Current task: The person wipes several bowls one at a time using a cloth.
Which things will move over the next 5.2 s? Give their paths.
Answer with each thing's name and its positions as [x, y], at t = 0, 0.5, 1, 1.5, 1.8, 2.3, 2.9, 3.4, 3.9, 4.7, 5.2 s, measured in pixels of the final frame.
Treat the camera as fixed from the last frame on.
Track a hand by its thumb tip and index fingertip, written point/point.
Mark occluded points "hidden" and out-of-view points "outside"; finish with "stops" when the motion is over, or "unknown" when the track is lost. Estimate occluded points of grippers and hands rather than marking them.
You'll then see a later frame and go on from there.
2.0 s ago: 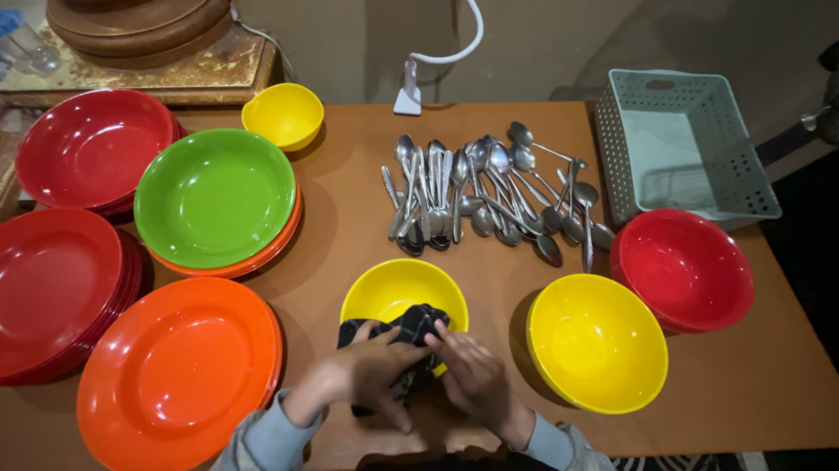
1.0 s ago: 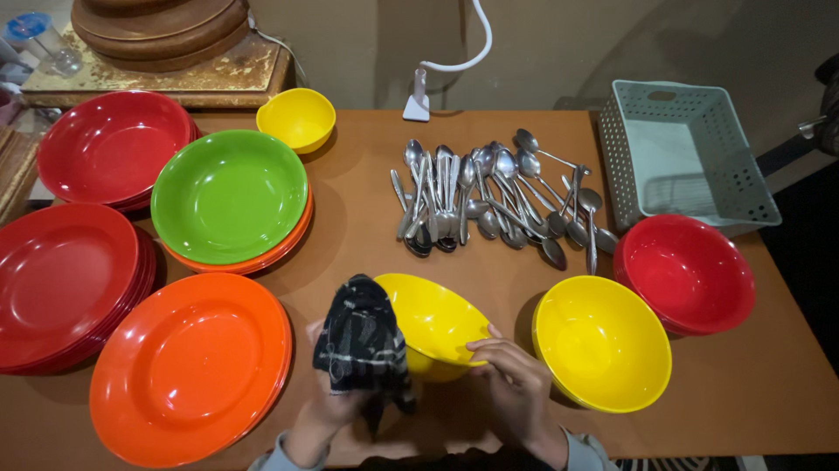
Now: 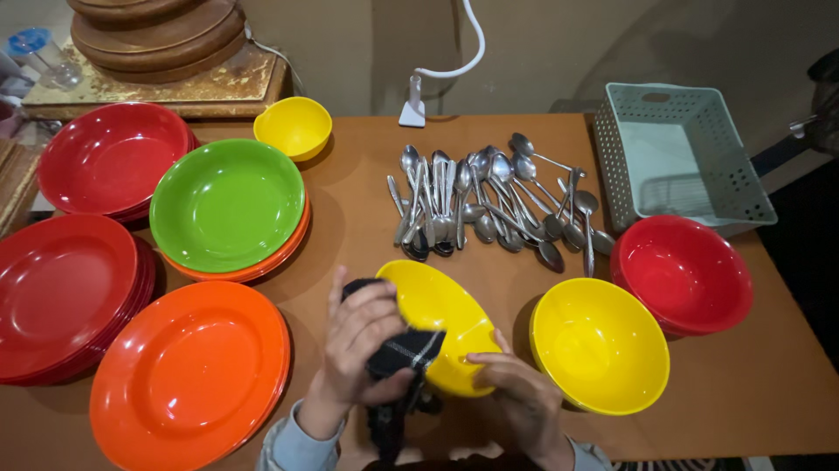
black checked cloth: [397, 360] [393, 385] [445, 356] [435, 327] [405, 336] [460, 361] [423, 360] [433, 372] [451, 379] [448, 376] [410, 350]
large yellow bowl: [438, 327] [441, 359] [484, 367] [471, 374] [488, 353] [491, 332] [487, 358] [493, 361] [497, 372] [488, 372] [464, 394]
left hand: [415, 364]/[401, 324] [442, 392]/[415, 377] [465, 343]/[482, 296] [486, 294]/[494, 286] [422, 293]/[447, 278] [480, 377]/[459, 317] [443, 332]/[461, 290] [457, 348]/[478, 304] [468, 392]/[486, 348] [475, 403]/[486, 373] [456, 315]/[477, 317]
right hand: [489, 383]/[481, 381] [472, 430]/[442, 452] [481, 386]/[470, 377] [498, 387]/[476, 378] [526, 352]/[522, 336] [509, 313]/[508, 291] [493, 360]/[477, 342] [495, 387]/[474, 378] [483, 368]/[485, 354] [484, 369]/[474, 362] [487, 407]/[469, 404]

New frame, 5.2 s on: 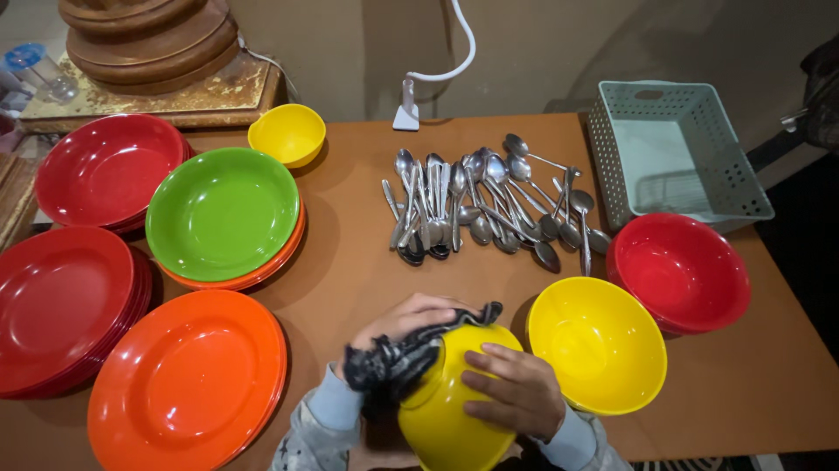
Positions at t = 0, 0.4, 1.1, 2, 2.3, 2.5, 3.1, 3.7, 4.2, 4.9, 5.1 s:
black checked cloth: [406, 353] [422, 384] [391, 377] [421, 364] stops
large yellow bowl: [461, 396] [486, 349] [474, 347] [497, 323] [555, 328] [570, 348] [557, 361] [542, 352] [512, 357] stops
stack of yellow bowls: [596, 345] [596, 345] [596, 345] [596, 345] hidden hidden hidden [556, 346] hidden hidden hidden
left hand: [452, 318]/[474, 319] [419, 317]/[445, 299] [388, 309]/[389, 295] [435, 296]/[442, 247] [491, 299]/[515, 245] [516, 313]/[545, 262] [519, 319]/[541, 276] [500, 315]/[528, 272] [545, 250]/[581, 214] [594, 254]/[611, 253] [589, 239]/[608, 238]
right hand: [485, 409]/[467, 407] [509, 348]/[503, 329] [508, 361]/[495, 345] [566, 324]/[581, 281] [619, 332]/[643, 278] [626, 336]/[655, 301] [607, 351]/[635, 319] [604, 353]/[620, 323] [693, 336]/[704, 293] [701, 330]/[702, 323] [711, 329]/[710, 323]

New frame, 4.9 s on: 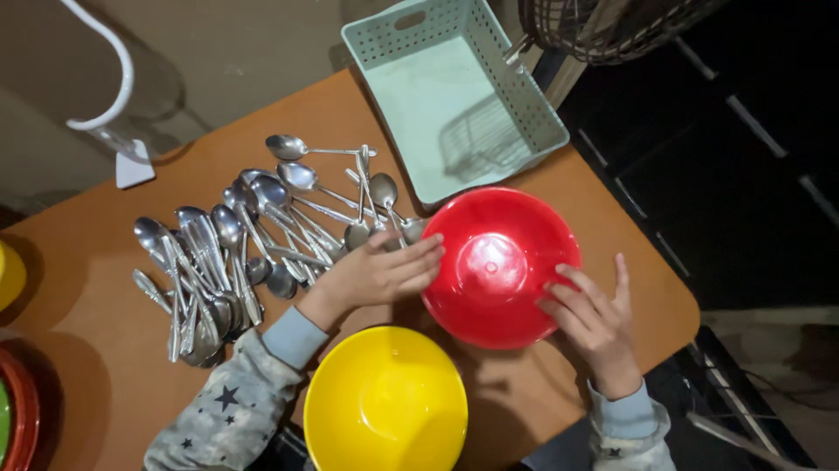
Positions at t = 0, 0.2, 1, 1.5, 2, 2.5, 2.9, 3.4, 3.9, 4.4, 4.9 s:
stack of red bowls: [499, 268] [492, 283] [377, 435] [395, 408] [471, 344] [571, 277] [580, 266] [582, 246] stops
left hand: [417, 273]/[434, 264] [383, 293]/[402, 283] outside/[308, 455] [297, 428]/[338, 433] [389, 358]/[399, 352] [474, 268]/[499, 269] [485, 245]/[506, 247] [466, 268]/[509, 266] [249, 429]/[262, 388] outside outside
right hand: [546, 311]/[544, 305] [548, 325]/[544, 321] [470, 430]/[435, 425] [490, 386]/[444, 415] [542, 369]/[529, 364] [625, 324]/[616, 318] [620, 320]/[634, 323] [595, 345]/[637, 362] [408, 398]/[380, 434] outside [133, 383]/[77, 390]

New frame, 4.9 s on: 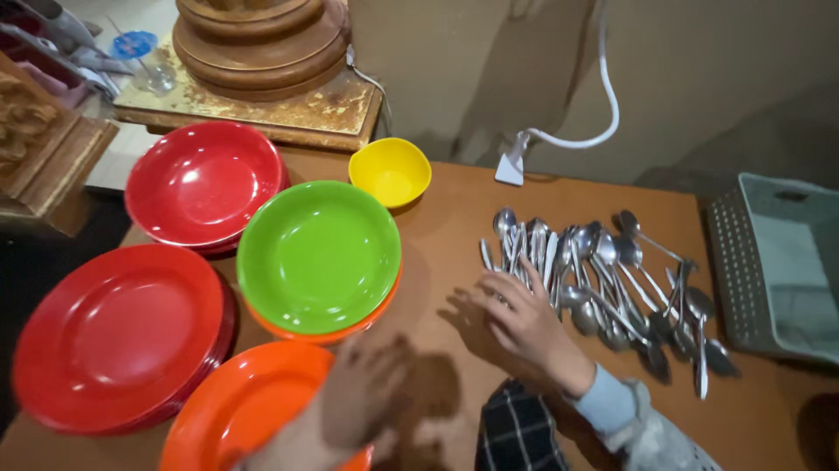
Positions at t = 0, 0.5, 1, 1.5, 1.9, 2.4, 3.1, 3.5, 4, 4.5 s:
black checked cloth: [520, 432] [520, 432] [520, 432] [520, 432] [520, 432] [488, 432] [514, 418] [507, 410] [544, 445] outside
small yellow bowl: [389, 171] [390, 161] [419, 164] [497, 265] [593, 423] [625, 450] [548, 445] [556, 444] [577, 450] [539, 434]
left hand: [397, 413]/[407, 364] [339, 154]/[335, 149] [374, 155]/[381, 145] [434, 239]/[444, 215] [533, 408]/[519, 357] [496, 455]/[481, 424] outside/[524, 405] outside/[542, 461] outside/[548, 470] outside/[535, 447]
right hand: [493, 314]/[473, 295] [433, 197]/[410, 171] [452, 198]/[432, 190] [546, 315]/[510, 305] outside/[617, 470] outside outside/[564, 436] outside/[570, 400] outside/[622, 401] outside/[574, 387]

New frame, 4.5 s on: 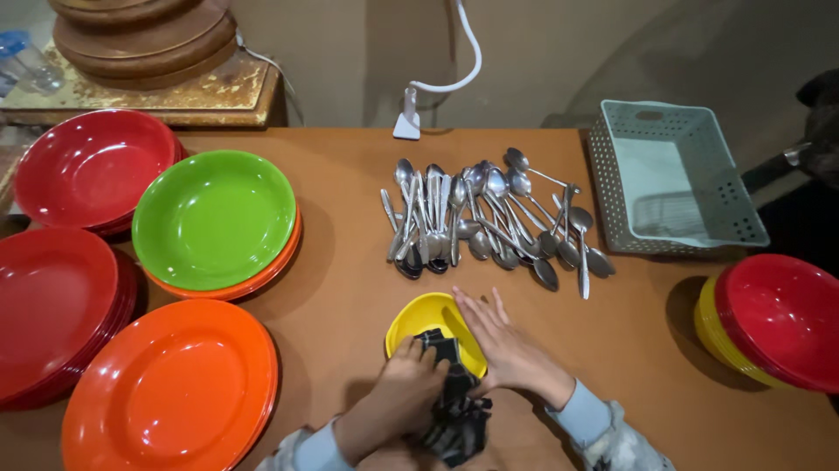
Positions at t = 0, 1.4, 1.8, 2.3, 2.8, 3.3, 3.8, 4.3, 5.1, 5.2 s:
black checked cloth: [450, 399] [423, 410] [435, 406] [409, 404] [395, 403] [396, 388] [422, 388] [419, 378] [423, 389] [425, 388]
small yellow bowl: [437, 340] [441, 348] [445, 347] [427, 340] [431, 344] [438, 339] [440, 324] [443, 317] [438, 324] [440, 325]
left hand: [430, 404]/[444, 359] [421, 412]/[456, 391] [431, 416]/[466, 376] [402, 400]/[431, 389] [388, 391]/[408, 387] [392, 387]/[425, 379] [416, 383]/[435, 373] [434, 385]/[454, 355] [428, 391]/[444, 372] [424, 387]/[449, 370]
right hand: [471, 399]/[461, 296] [478, 404]/[465, 298] [483, 399]/[468, 296] [471, 372]/[456, 318] [474, 375]/[469, 370] [481, 360]/[475, 360] [476, 365]/[481, 359] [467, 364]/[467, 358] [470, 371]/[473, 363] [474, 376]/[482, 367]

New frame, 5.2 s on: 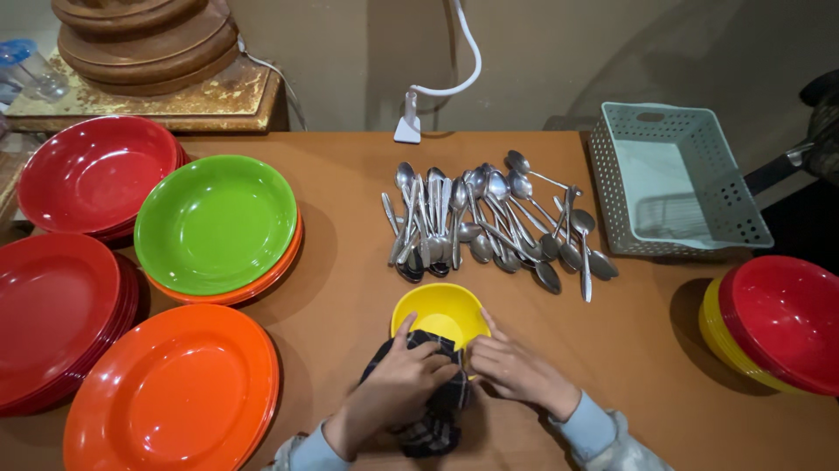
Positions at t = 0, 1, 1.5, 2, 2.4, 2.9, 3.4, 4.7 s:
black checked cloth: [426, 392] [417, 395] [432, 320] [423, 331] [420, 368] [390, 339] [419, 361] [401, 372]
small yellow bowl: [440, 328] [442, 328] [447, 344] [434, 337] [432, 353] [435, 355] [429, 343] [458, 337]
left hand: [424, 392]/[450, 374] [412, 390]/[433, 377] [459, 343]/[450, 287] [449, 369]/[452, 323] [426, 396]/[426, 385] [420, 358]/[421, 329] [450, 419]/[458, 351] [387, 396]/[400, 374]
right hand: [475, 380]/[483, 371] [482, 382]/[466, 350] [468, 384]/[470, 293] [470, 377]/[462, 300] [468, 390]/[456, 360] [473, 372]/[468, 367] [470, 379]/[449, 331] [481, 395]/[493, 389]

